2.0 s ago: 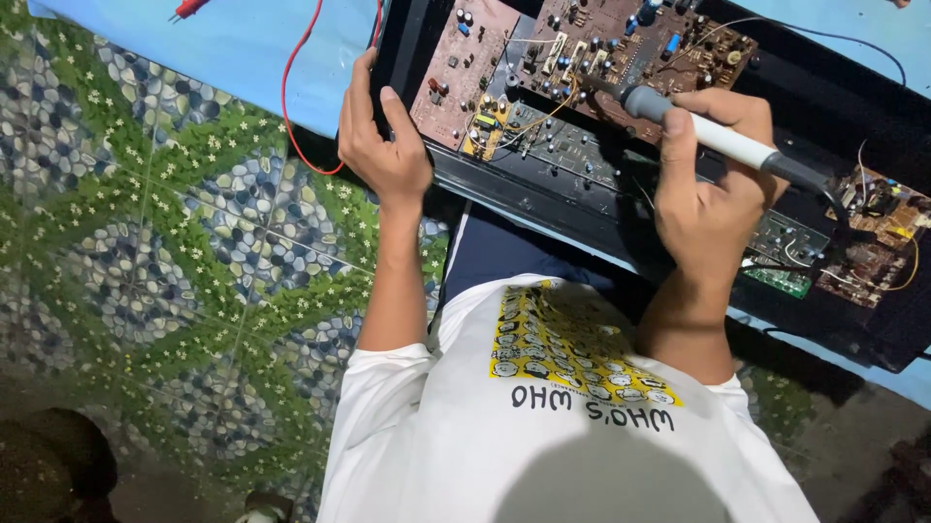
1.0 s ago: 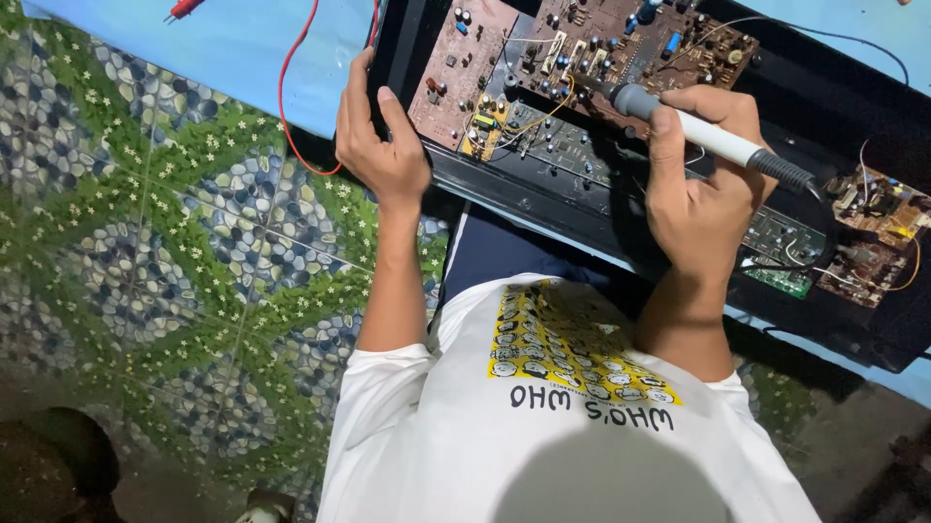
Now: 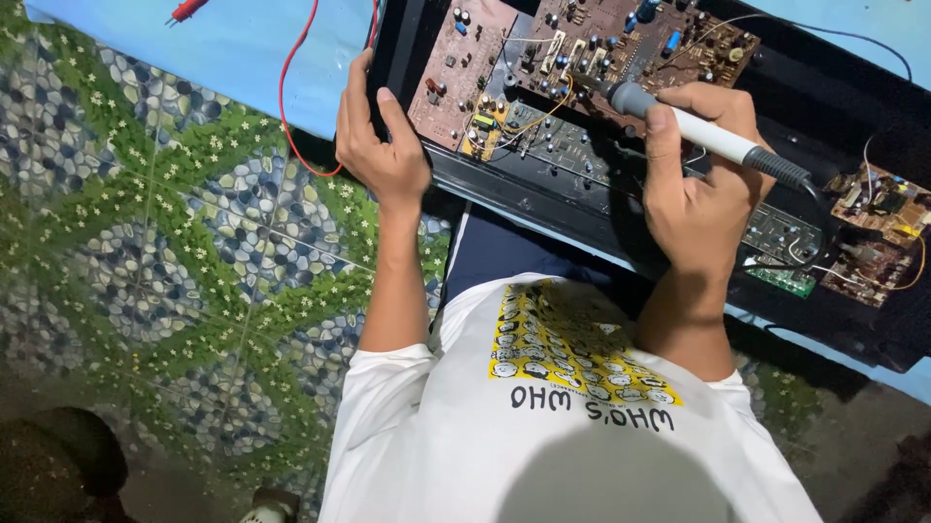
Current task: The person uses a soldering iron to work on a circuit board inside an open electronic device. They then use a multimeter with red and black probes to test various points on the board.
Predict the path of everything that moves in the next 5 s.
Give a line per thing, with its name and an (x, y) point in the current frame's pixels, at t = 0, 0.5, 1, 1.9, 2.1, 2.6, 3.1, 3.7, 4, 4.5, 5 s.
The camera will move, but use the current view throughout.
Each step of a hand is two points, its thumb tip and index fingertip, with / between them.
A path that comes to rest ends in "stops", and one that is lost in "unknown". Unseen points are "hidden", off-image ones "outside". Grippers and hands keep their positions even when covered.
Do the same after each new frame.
white and grey soldering iron: (688, 125) (687, 126) (688, 126) (689, 128) (688, 128) (687, 129) (721, 140) (680, 102) (675, 102) (668, 104) (665, 107)
right hand: (655, 108)/(665, 94) (655, 109)/(668, 92) (654, 108)/(667, 93) (654, 108)/(668, 93) (656, 109)/(666, 95) (653, 110)/(666, 95) (693, 114)/(706, 102) (649, 80)/(658, 68) (642, 81)/(655, 68) (636, 85)/(651, 69) (633, 87)/(648, 72)

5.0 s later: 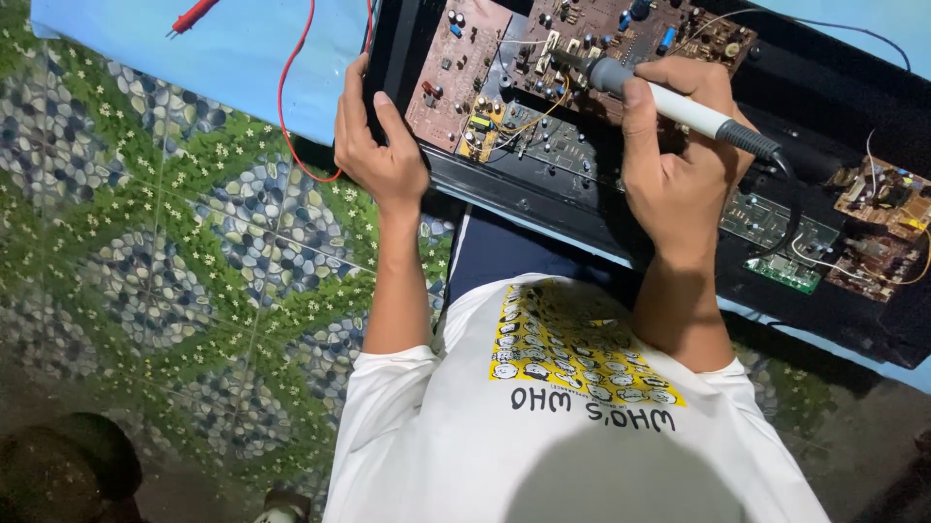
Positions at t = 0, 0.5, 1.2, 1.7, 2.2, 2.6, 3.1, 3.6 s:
white and grey soldering iron: (665, 103) (668, 102) (670, 99) (669, 102) (671, 105) (671, 107) (743, 171) outside
right hand: (631, 84)/(646, 68) (632, 87)/(651, 66) (636, 84)/(659, 62) (634, 84)/(651, 63) (636, 87)/(652, 71) (635, 90)/(653, 73) (709, 155)/(730, 134) outside

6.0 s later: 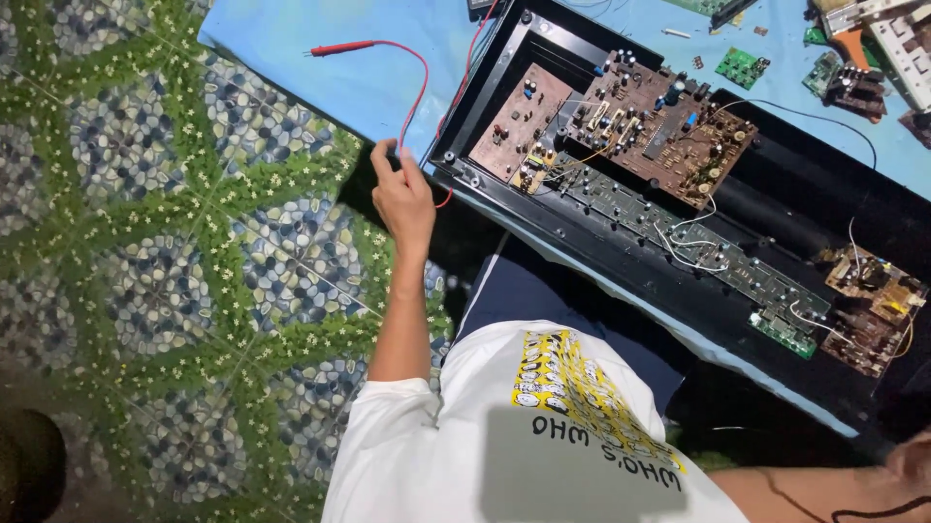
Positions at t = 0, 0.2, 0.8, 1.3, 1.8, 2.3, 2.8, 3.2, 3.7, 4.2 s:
red multimeter probe: (340, 48) (340, 48) (346, 42) (342, 40) (343, 49) (354, 45) (328, 47) (336, 78) (382, 156) (417, 238)
black multimeter probe: hidden hidden hidden (446, 157) (408, 185) hidden hidden hidden hidden hidden
left hand: (406, 151)/(391, 139) (384, 153)/(389, 137) (374, 117)/(382, 103) (390, 135)/(415, 120) (386, 156)/(406, 185) (377, 163)/(401, 195) (362, 156)/(381, 128) (381, 169)/(365, 109) (388, 143)/(387, 143) (375, 178)/(408, 178)

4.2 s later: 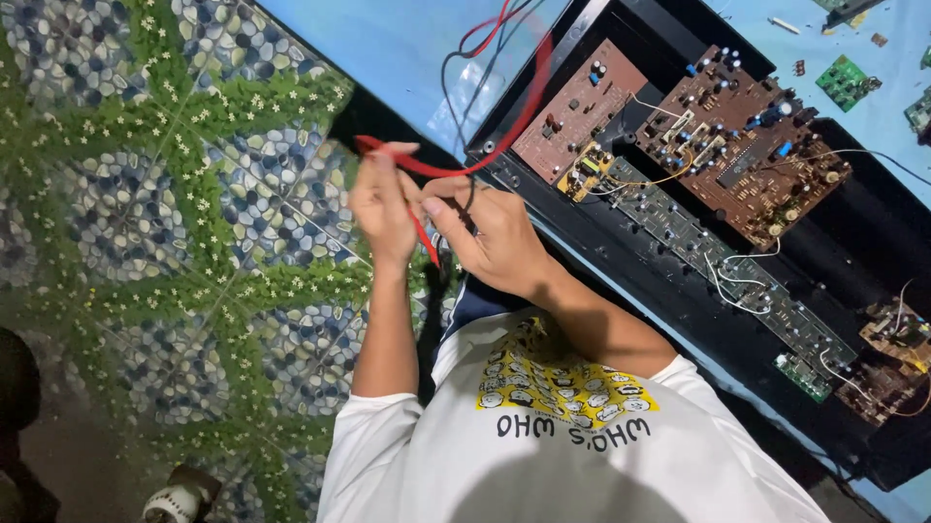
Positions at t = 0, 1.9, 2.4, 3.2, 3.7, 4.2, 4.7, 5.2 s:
red multimeter probe: (419, 231) (444, 245) (451, 252) (453, 209) (490, 234) (497, 251) (498, 250) (522, 196)
black multimeter probe: hidden (444, 257) (450, 264) (444, 227) (487, 245) (544, 252) (552, 263) (605, 172)
left hand: (375, 161)/(413, 160) (374, 184)/(403, 232) (380, 185)/(409, 233) (344, 165)/(400, 199) (376, 180)/(435, 215) (400, 198)/(461, 231) (453, 216)/(492, 242) (524, 182)/(523, 196)

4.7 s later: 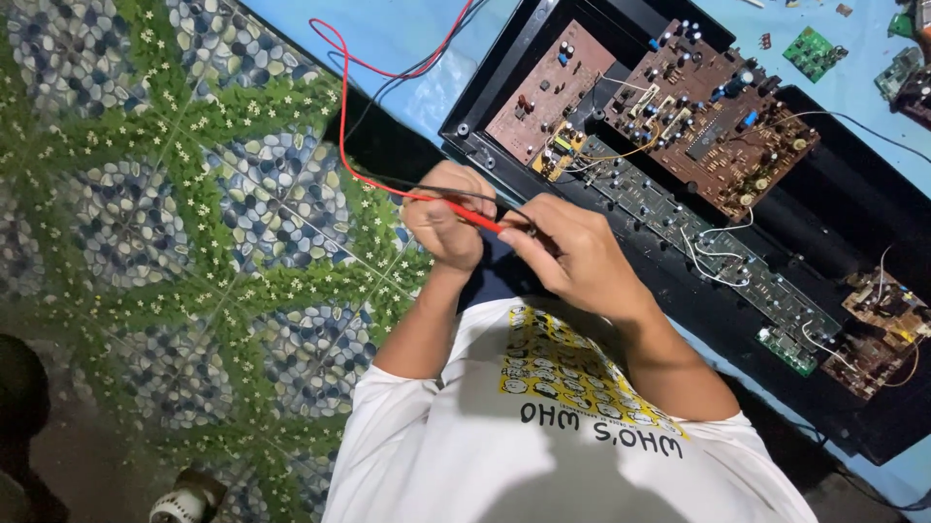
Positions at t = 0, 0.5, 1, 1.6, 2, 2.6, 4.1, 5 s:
red multimeter probe: (474, 216) (497, 163) (474, 146) (479, 148) (479, 149) (482, 150) (480, 151) (476, 144)
black multimeter probe: (531, 232) (579, 137) (554, 131) (547, 133) (545, 134) (546, 136) (545, 139) (538, 128)
left hand: (430, 185)/(473, 214) (501, 151)/(500, 166) (488, 126)/(482, 141) (487, 126)/(488, 138) (489, 128)/(488, 142) (489, 128)/(489, 143) (489, 130)/(490, 145) (485, 124)/(485, 135)
right hand: (514, 232)/(511, 231) (591, 144)/(581, 137) (565, 139)/(559, 127) (556, 140)/(551, 126) (550, 145)/(549, 127) (554, 144)/(550, 128) (553, 147)/(551, 132) (546, 143)/(545, 126)

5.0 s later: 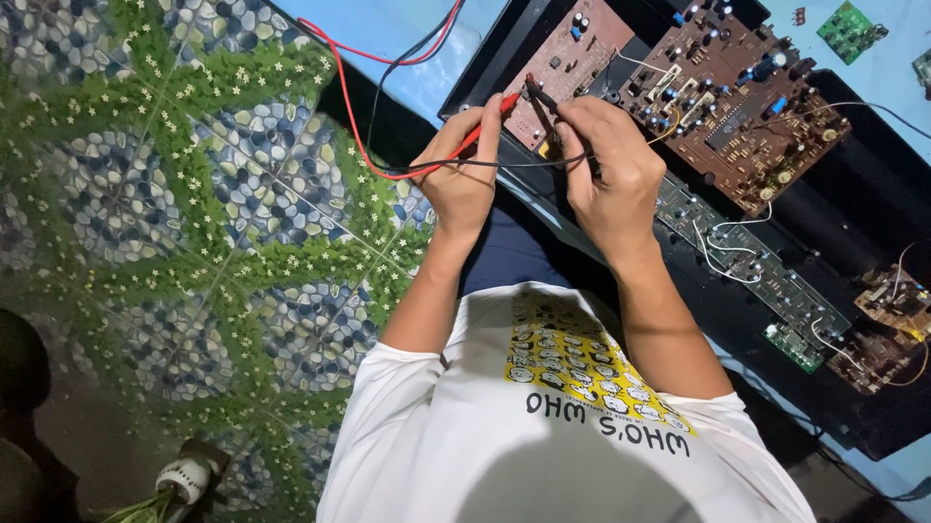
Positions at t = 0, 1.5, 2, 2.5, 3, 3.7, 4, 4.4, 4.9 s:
red multimeter probe: (486, 123) (486, 126) (487, 127) (487, 127) (491, 139) (510, 102) (505, 113) (490, 148) (496, 159)
black multimeter probe: (553, 108) (550, 111) (550, 113) (551, 113) (559, 121) (628, 89) (628, 89) (615, 105) (596, 156)
left hand: (496, 101)/(495, 113) (496, 110)/(490, 112) (496, 110)/(490, 113) (496, 111)/(491, 114) (500, 114)/(503, 129) (521, 87)/(515, 80) (512, 97)/(508, 99) (496, 135)/(501, 129) (497, 135)/(501, 154)
right hand: (561, 124)/(561, 105) (557, 134)/(558, 116) (557, 136)/(559, 117) (557, 137)/(559, 118) (563, 136)/(565, 119) (635, 98)/(641, 80) (641, 93)/(645, 76) (636, 103)/(638, 89) (619, 156)/(620, 141)

